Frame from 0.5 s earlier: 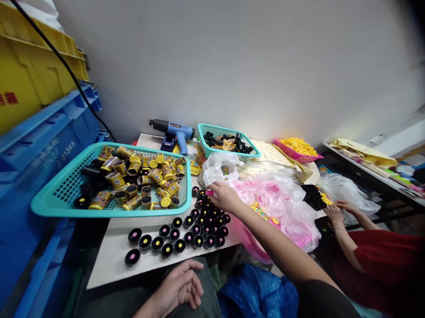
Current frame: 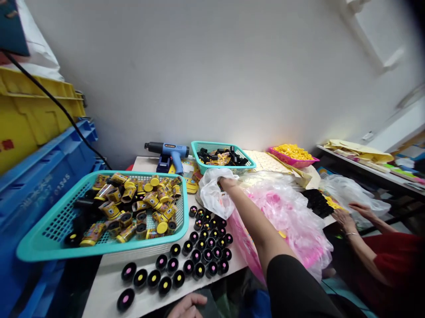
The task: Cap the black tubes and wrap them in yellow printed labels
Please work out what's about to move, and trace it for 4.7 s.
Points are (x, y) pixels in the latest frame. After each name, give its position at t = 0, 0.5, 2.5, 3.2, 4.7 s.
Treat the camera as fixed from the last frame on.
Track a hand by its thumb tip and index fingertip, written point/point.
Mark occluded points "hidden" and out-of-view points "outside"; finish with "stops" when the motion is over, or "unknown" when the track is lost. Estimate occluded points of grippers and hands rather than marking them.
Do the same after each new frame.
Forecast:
small colored disc: hidden (225, 185) (223, 186) (212, 231) hidden
right hand: (214, 180)/(214, 177) (225, 187)/(225, 186) (223, 187)/(223, 186) (214, 236)/(211, 232) (225, 187)/(224, 185)

